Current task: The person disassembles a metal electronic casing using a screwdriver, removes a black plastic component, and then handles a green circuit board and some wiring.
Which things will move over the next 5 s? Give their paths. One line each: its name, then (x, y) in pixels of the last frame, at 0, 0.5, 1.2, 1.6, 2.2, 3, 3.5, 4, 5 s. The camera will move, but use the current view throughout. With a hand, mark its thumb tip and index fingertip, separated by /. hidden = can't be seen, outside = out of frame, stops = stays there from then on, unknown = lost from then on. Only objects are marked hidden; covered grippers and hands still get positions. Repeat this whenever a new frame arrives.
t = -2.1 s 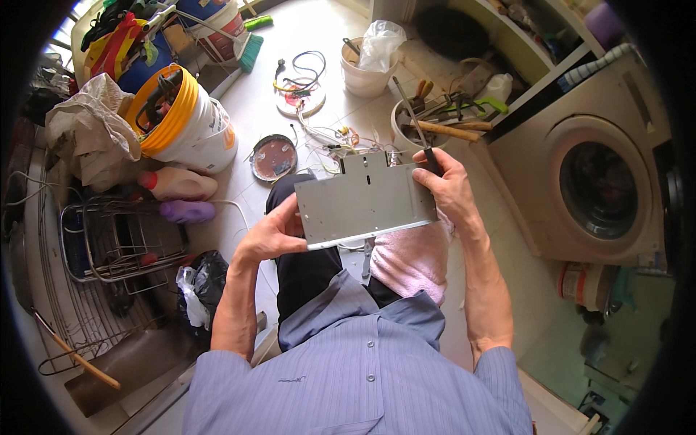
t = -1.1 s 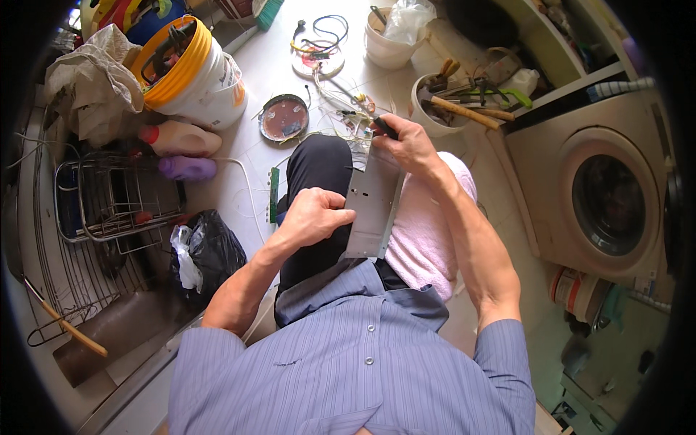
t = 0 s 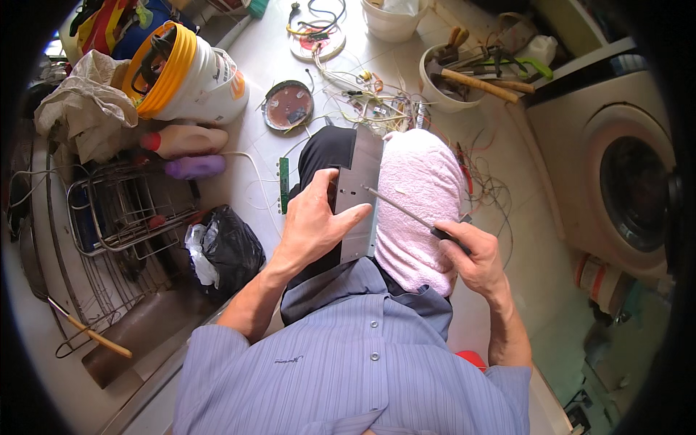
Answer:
gray metal casing plate: (360, 194) (359, 193) (360, 191) (360, 191) (363, 191) (360, 188) (345, 183) stops
black-handled screwdriver: (422, 222) (406, 218) (400, 215) (401, 215) (404, 214) (379, 216) (414, 221) (418, 222) (425, 211)
left hand: (363, 209)/(338, 180) (353, 193)/(344, 187) (357, 192)/(346, 190) (356, 193)/(348, 187) (351, 204)/(343, 188) (347, 204)/(338, 182) (401, 234)/(409, 204) (399, 229)/(402, 212) (405, 223)/(411, 203)
right hand: (445, 244)/(439, 223) (435, 237)/(426, 221) (435, 235)/(422, 217) (438, 236)/(421, 217) (437, 225)/(424, 230) (426, 245)/(407, 208) (432, 238)/(417, 208) (450, 231)/(439, 217) (459, 226)/(439, 202)

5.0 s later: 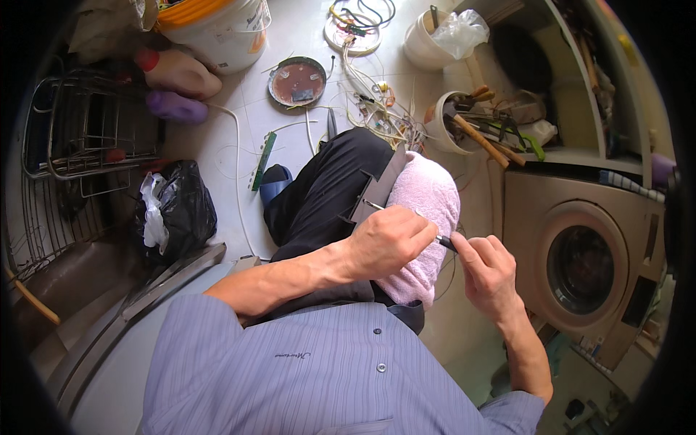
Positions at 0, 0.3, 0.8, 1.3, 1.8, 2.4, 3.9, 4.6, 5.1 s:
gray metal casing plate: (381, 190) (381, 190) (381, 190) (381, 190) (381, 190) (372, 208) (370, 223) (383, 195) (383, 195)
black-handled screwdriver: (440, 239) (437, 245) (437, 244) (446, 245) (431, 246) (423, 238) (434, 236) (433, 243) (444, 250)
left hand: (420, 245)/(432, 229) (416, 250)/(427, 235) (414, 242)/(418, 236) (426, 250)/(441, 234) (388, 217)/(403, 205) (360, 150)/(392, 166) (380, 220)/(383, 212) (401, 244)/(425, 221) (429, 251)/(433, 244)
right hand: (463, 259)/(457, 236) (455, 266)/(452, 256) (458, 261)/(460, 244) (461, 259)/(461, 246) (458, 271)/(442, 264) (456, 258)/(447, 238) (464, 265)/(468, 247) (457, 258)/(470, 246) (481, 253)/(465, 267)

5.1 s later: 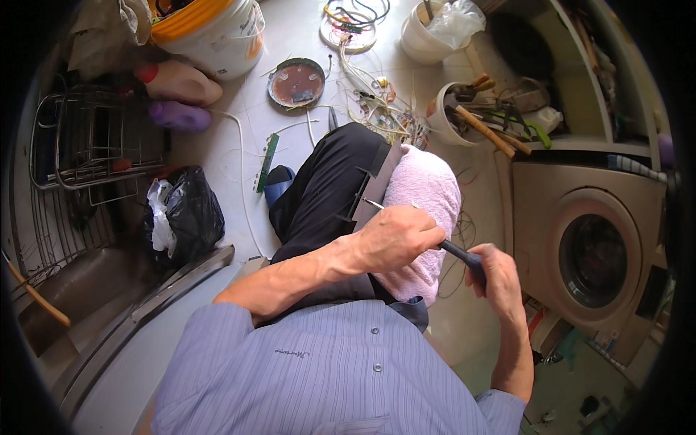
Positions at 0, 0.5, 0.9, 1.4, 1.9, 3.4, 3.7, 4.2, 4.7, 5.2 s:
gray metal casing plate: (376, 190) (376, 190) (376, 190) (376, 190) (376, 190) (453, 238) (475, 234) (486, 214) (474, 191) (473, 183)
black T-shaped plastic cover: (359, 198) (359, 198) (359, 198) (359, 198) (359, 198) (366, 168) (367, 165) (349, 167) (348, 166) (362, 142)
black-handled screwdriver: (445, 245) (450, 242) (453, 243) (448, 249) (447, 255) (468, 179) (495, 181) (492, 185) (497, 181) (504, 175)
left hand: (429, 246)/(433, 239) (440, 246)/(442, 234) (441, 249)/(443, 238) (440, 256)/(441, 243) (435, 248)/(439, 241) (334, 157)/(341, 122) (342, 149)/(343, 121) (331, 145)/(328, 127) (314, 149)/(316, 150) (315, 173)/(327, 167)
right hand: (483, 247)/(469, 262) (472, 251)/(476, 251) (471, 250)/(473, 246) (467, 251)/(471, 235) (446, 260)/(451, 248) (458, 211)/(454, 201) (478, 208)/(475, 197) (474, 205)/(473, 191) (477, 205)/(479, 188) (482, 198)/(483, 181)

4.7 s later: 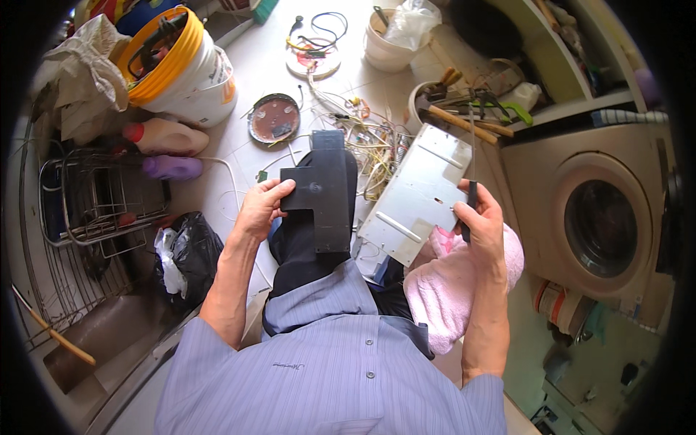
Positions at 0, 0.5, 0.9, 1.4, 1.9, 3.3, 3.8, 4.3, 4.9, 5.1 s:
gray metal casing plate: (418, 195) (425, 181) (420, 192) (420, 185) (418, 179) (398, 149) (390, 180) (390, 172) (400, 155) (397, 149)
black T-shaped plastic cover: (323, 191) (319, 169) (332, 195) (322, 178) (223, 155) (235, 160) stops
black-handled screwdriver: (473, 174) (478, 166) (467, 172) (478, 169) (476, 159) (452, 127) (431, 152) (431, 147) (446, 137) (441, 137)
left hand: (290, 182)/(294, 182) (287, 205)/(294, 198) (319, 234)/(324, 227) (301, 210)/(304, 201) (216, 173)/(217, 169) (376, 126)/(379, 125) (373, 169)/(368, 165) (372, 167)/(369, 161) (361, 168)/(365, 165) (363, 178)/(365, 171)
right hand: (456, 202)/(456, 185) (459, 194)/(459, 177) (452, 199)/(452, 182) (459, 191)/(459, 177) (457, 187)/(460, 171) (438, 155)/(435, 141) (421, 175)/(418, 164) (424, 171)/(419, 161) (445, 142)/(431, 151) (432, 152)/(423, 154)

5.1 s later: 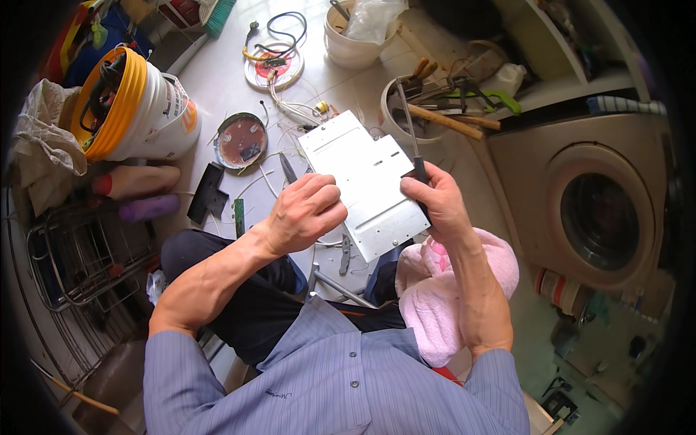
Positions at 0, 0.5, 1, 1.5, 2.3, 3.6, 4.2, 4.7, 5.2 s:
gray metal casing plate: (364, 184) (363, 202) (356, 209) (375, 191) (381, 122) (445, 117) (444, 112) (450, 109) (450, 107)
black-handled screwdriver: (416, 154) (385, 176) (353, 172) (376, 165) (400, 128) (389, 138) (379, 141) (372, 145) (370, 149)
left hand: (332, 215)/(333, 209) (322, 222)/(320, 220) (321, 234)/(323, 232) (322, 205)/(327, 202) (354, 132)/(356, 134) (417, 117)/(415, 116) (422, 118)/(422, 122) stops
right hand: (407, 175)/(398, 176) (379, 195)/(376, 194) (360, 205)/(367, 195) (382, 199)/(380, 195) (406, 161)/(412, 156) (398, 174)/(410, 164) (393, 179)/(403, 160) (387, 181)/(394, 164) (386, 183)/(394, 168)

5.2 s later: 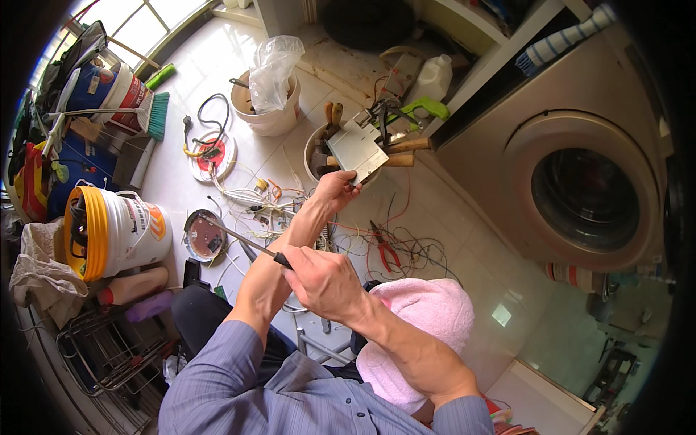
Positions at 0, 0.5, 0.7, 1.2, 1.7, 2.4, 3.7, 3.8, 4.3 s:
gray metal casing plate: (358, 152) (358, 165) (364, 177) (258, 206) (204, 240) (200, 232) (192, 233) stops
black-handled screwdriver: (261, 248) (262, 248) (263, 246) (368, 181) (308, 204) (321, 217) (231, 196) stops
wooden-handled hammer: (402, 147) (402, 147) (402, 147) (402, 147) (402, 147) (402, 147) (348, 163) (354, 162) (345, 162)
left hand: (354, 170)/(354, 172) (356, 189)/(356, 188) (356, 199)/(357, 198) (268, 231)/(267, 225) (216, 256)/(216, 253) (208, 259)/(207, 261) (245, 186)/(264, 209) (249, 192)/(264, 216) (250, 198)/(261, 221)
right hand: (288, 272)/(289, 258) (286, 271)/(292, 259) (288, 269)/(292, 257) (355, 208)/(359, 194) (319, 235)/(322, 224) (329, 244)/(333, 236) (367, 163)/(372, 156) (354, 161)/(355, 154) (373, 171)/(372, 168)

